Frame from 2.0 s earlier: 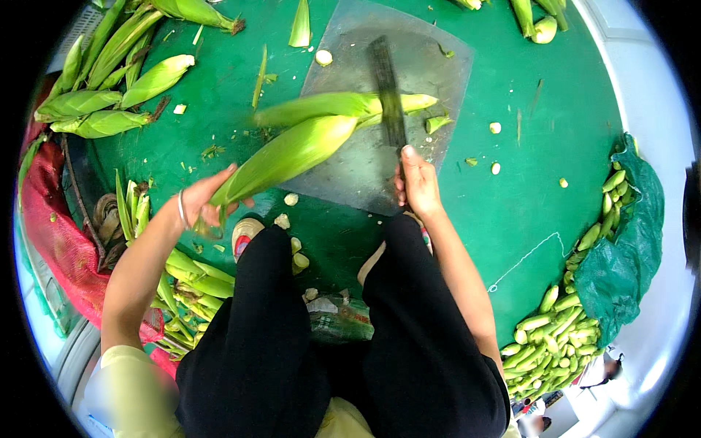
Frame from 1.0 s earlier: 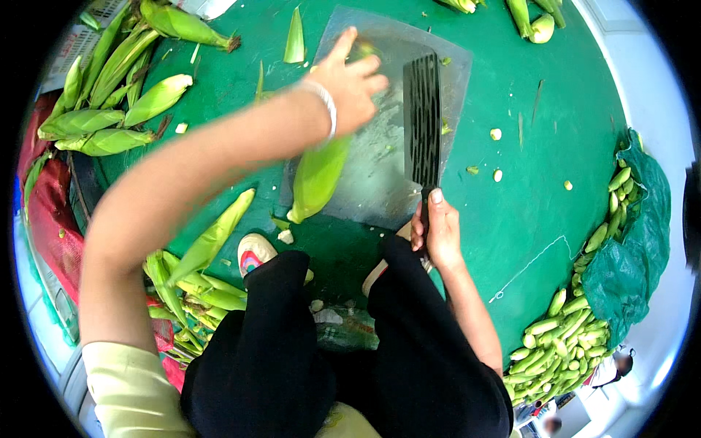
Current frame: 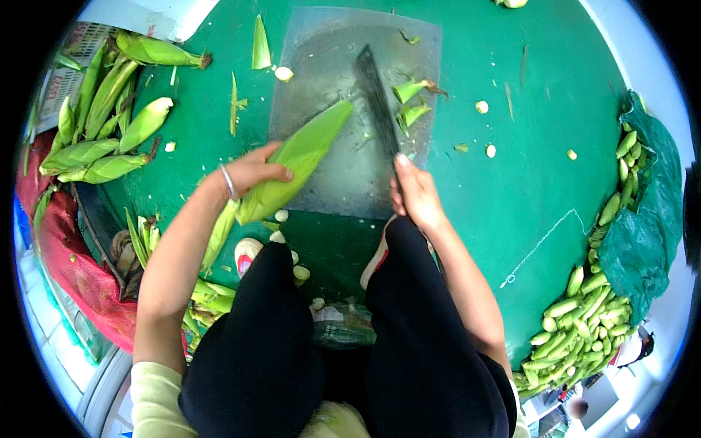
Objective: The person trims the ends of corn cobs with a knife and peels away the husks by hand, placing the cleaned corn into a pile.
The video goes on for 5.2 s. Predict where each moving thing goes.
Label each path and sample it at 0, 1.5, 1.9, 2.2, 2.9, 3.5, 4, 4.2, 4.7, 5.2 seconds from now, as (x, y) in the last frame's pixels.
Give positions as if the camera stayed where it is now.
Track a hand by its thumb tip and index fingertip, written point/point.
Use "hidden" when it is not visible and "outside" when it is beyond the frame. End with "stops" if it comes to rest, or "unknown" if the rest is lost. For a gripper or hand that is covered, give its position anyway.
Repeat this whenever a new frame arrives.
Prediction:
black patterned cleaver: (380, 107) (376, 135) (339, 97) (376, 92) (377, 105) (359, 101) (331, 126) (371, 162) (388, 174) (377, 122)
large green ear of corn: (159, 50) (154, 56) (183, 129) (302, 140) (265, 158) (256, 201) (248, 219) (244, 170) (333, 118) (308, 126)
pale corn stalk piece: hidden hidden hidden hidden (405, 116) (405, 116) (405, 116) (405, 116) (364, 140) (350, 153)
left hand: (291, 177)/(295, 153) (183, 68)/(190, 74) (177, 188)/(184, 186) (260, 177)/(252, 162) (212, 181)/(234, 205) (179, 241)/(179, 193) (159, 235)/(174, 192) (183, 165)/(208, 123) (308, 174)/(286, 132) (283, 158)/(280, 118)
right hand: (403, 156)/(394, 189) (386, 214)/(404, 215) (384, 183)/(393, 193) (402, 159)/(410, 178) (401, 151)/(395, 184) (360, 175)/(377, 181) (358, 202)/(370, 187) (386, 234)/(403, 224) (408, 247)/(413, 240) (392, 189)/(397, 203)

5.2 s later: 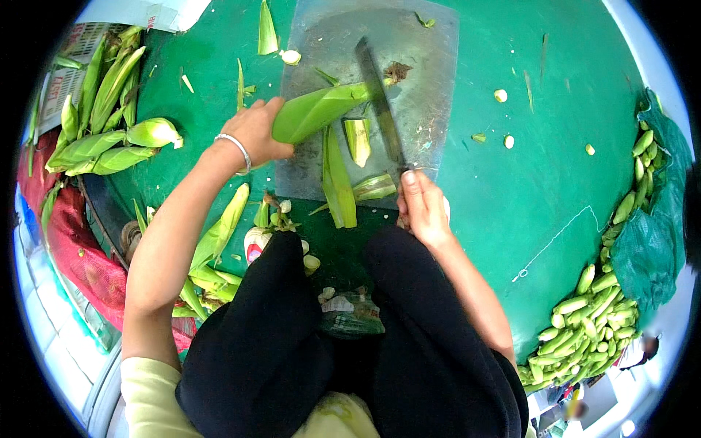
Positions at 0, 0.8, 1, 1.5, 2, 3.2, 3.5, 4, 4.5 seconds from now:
black patterned cleaver: (382, 107) (398, 68) (314, 107) (391, 98) (391, 116) (380, 88) (400, 63) (376, 92) (359, 87)
large green ear of corn: (307, 115) (293, 159) (293, 173) (274, 140) (230, 112) (304, 139) (300, 158) (277, 147) (295, 134)
left hand: (285, 147)/(281, 107) (272, 143)/(303, 158) (293, 147)/(309, 158) (229, 115)/(273, 101) (197, 121)/(218, 92) (274, 191)/(255, 165) (261, 207)/(238, 175) (229, 191)/(237, 182) (255, 168)/(254, 169)
right hand: (399, 178)/(405, 192) (417, 141)/(421, 165) (375, 169)/(400, 167) (420, 135)/(431, 152) (417, 191)/(416, 212) (405, 137)/(403, 170) (368, 141)/(396, 143) (388, 185)/(406, 181) (385, 144)/(389, 174)

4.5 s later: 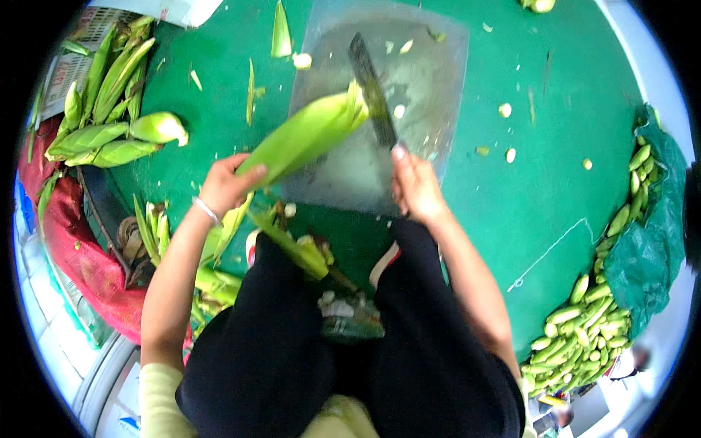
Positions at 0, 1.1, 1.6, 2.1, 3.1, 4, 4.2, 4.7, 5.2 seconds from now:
black patterned cleaver: (372, 93) (363, 94) (410, 49) (387, 51) (325, 62) (418, 93) (492, 62) (413, 108) (395, 81)
large green ear of corn: (305, 136) (297, 144) (238, 50) outside outside stops
ear of corn with pale base: (157, 128) (157, 128) (157, 128) (157, 128) (235, 126) (336, 128) (325, 126) (313, 104) (309, 140)
left hand: (264, 168)/(261, 168) (262, 173)/(262, 172) (189, 80)/(203, 98) outside (237, 135)/(251, 125) (276, 148)/(263, 154) (273, 137)/(259, 154) (264, 100)/(247, 89) (255, 140)/(250, 183)
right hand: (395, 151)/(395, 180) (385, 152)/(385, 180) (425, 107)/(441, 116) (369, 215)/(386, 212) (324, 201)/(361, 150) (433, 171)/(435, 186) (474, 166)/(457, 177) (419, 164)/(403, 191) (415, 156)/(415, 174)

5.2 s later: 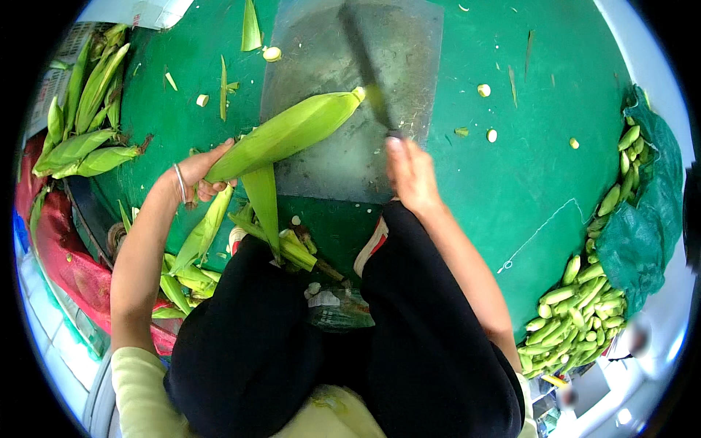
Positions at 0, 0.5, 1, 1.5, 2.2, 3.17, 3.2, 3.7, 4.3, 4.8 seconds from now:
black patterned cleaver: (367, 68) (353, 66) (444, 79) (395, 91) (421, 59) (531, 90) (532, 81) (486, 61) (289, 116) (297, 118)
ear of corn with pale base: (285, 134) (279, 132) (289, 97) (315, 110) (271, 144) hidden hidden hidden hidden hidden
ear of corn with brown silk: (103, 161) (103, 161) (103, 161) (103, 161) (103, 161) (103, 161) (103, 161) (103, 161) (92, 166) (122, 200)
pointed husk scrap: (251, 27) (251, 27) (251, 27) (251, 27) (251, 27) (232, 66) (218, 80) (181, 169) stops
left hand: (231, 138)/(229, 181) (229, 139)/(221, 180) (242, 80)/(253, 32) (274, 155)/(279, 97) (241, 143)/(278, 155) (254, 99)/(256, 70) (236, 118)/(240, 89) (335, 209)/(360, 179) (130, 155)/(127, 172) (170, 224)/(178, 218)
right hand: (391, 143)/(393, 161) (380, 142)/(390, 160) (440, 151)/(438, 170) (407, 167)/(406, 181) (435, 122)/(429, 151) (497, 150)/(507, 166) (498, 141)/(509, 156) (444, 105)/(456, 102) (332, 207)/(359, 198) (338, 212)/(360, 195)

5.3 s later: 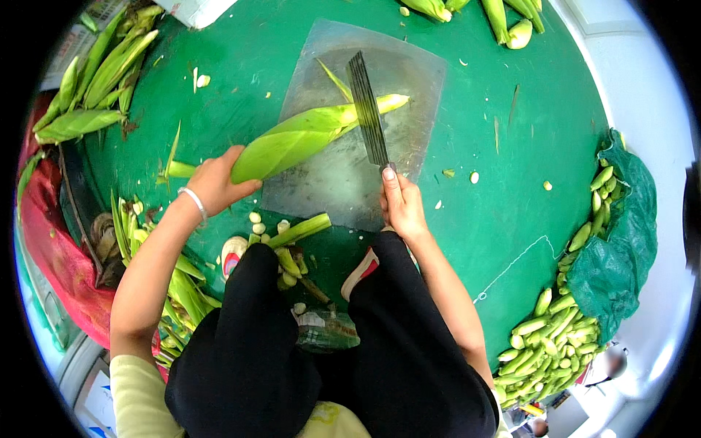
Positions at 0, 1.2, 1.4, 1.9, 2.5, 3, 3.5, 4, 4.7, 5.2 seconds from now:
black patterned cleaver: (368, 112) (311, 178) (396, 122) (413, 137) (382, 107) (396, 137) (416, 135) (386, 138) (432, 131) (344, 117)
ear of corn with brown silk: (294, 142) (145, 164) (243, 143) (341, 101) (312, 143) (322, 125) hidden hidden hidden hidden
long slender ear of corn: (118, 66) (118, 66) (118, 66) (118, 66) (118, 66) (118, 66) (118, 66) (120, 72) (259, 125) (287, 137)
left hand: (254, 182)/(242, 147) (125, 233)/(128, 201) (186, 191)/(194, 137) (306, 157)/(326, 108) (268, 176)/(320, 139) (291, 118)/(319, 125) (286, 23)/(284, 21) (122, 83)/(115, 66) (237, 159)/(232, 118) (245, 177)/(238, 140)
right hand: (384, 174)/(384, 194) (368, 227)/(364, 261) (420, 193)/(399, 225) (429, 204)/(417, 230) (385, 173)/(384, 193) (409, 196)/(395, 226) (421, 197)/(406, 219) (414, 214)/(412, 229) (428, 227)/(418, 244) (365, 183)/(367, 202)

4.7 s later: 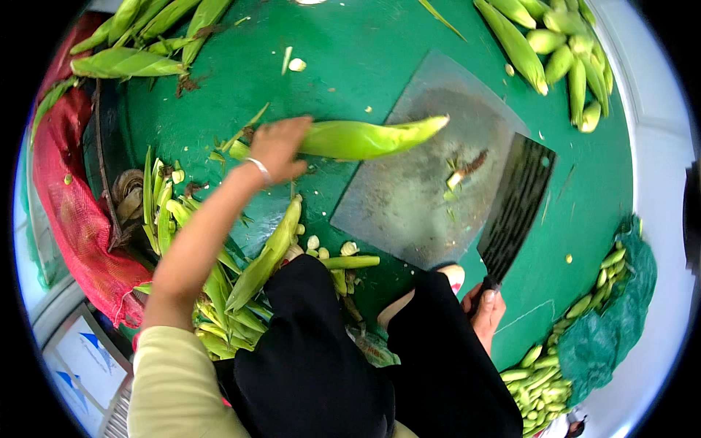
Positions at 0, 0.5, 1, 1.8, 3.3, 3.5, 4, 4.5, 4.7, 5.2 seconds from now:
black patterned cleaver: (517, 208) (430, 158) (429, 155) (421, 162) (466, 177) (447, 168) (448, 160) (412, 165) stops
long slender ear of corn: (345, 139) (393, 173) (387, 177) (323, 168) (427, 185) (421, 190) (398, 195) (437, 251) (428, 237) (389, 228)
left hand: (305, 163)/(311, 119) (318, 191)/(322, 150) (323, 190)/(322, 157) (242, 181)/(280, 227) (377, 204)/(399, 151) (364, 198)/(400, 149) (354, 198)/(377, 161) (378, 256)/(397, 201) (406, 240)/(415, 200) (380, 240)/(397, 202)
right hand: (489, 288)/(470, 295) (436, 229)/(429, 244) (439, 215)/(424, 229) (433, 216)/(414, 243) (464, 244)/(450, 260) (454, 231)/(441, 247) (455, 212)/(437, 236) (467, 232)/(457, 250) (440, 225)/(440, 241) (409, 232)/(407, 250)

